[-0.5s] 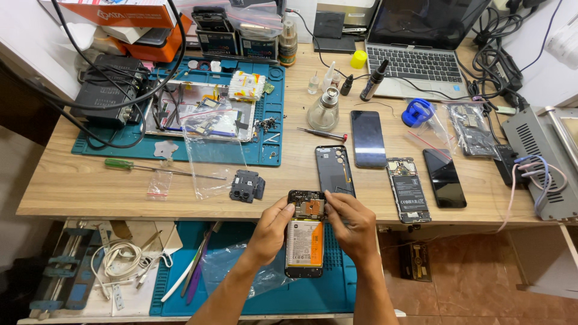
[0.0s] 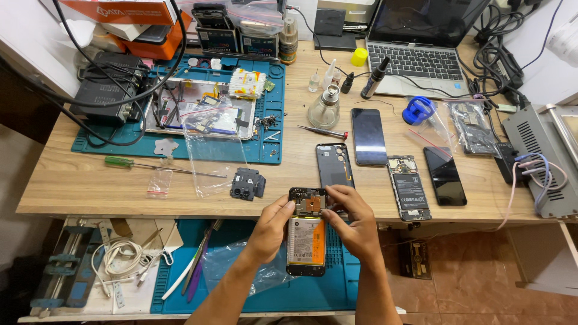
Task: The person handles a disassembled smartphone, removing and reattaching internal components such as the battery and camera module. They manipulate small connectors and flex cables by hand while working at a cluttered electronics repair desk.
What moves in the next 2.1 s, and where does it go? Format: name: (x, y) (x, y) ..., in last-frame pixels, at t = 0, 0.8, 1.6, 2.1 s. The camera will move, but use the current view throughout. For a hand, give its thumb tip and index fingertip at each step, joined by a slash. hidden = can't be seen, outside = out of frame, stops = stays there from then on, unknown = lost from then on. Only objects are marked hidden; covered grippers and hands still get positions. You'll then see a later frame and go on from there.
left hand: (295, 204)/(308, 190) (296, 209)/(310, 199) stops

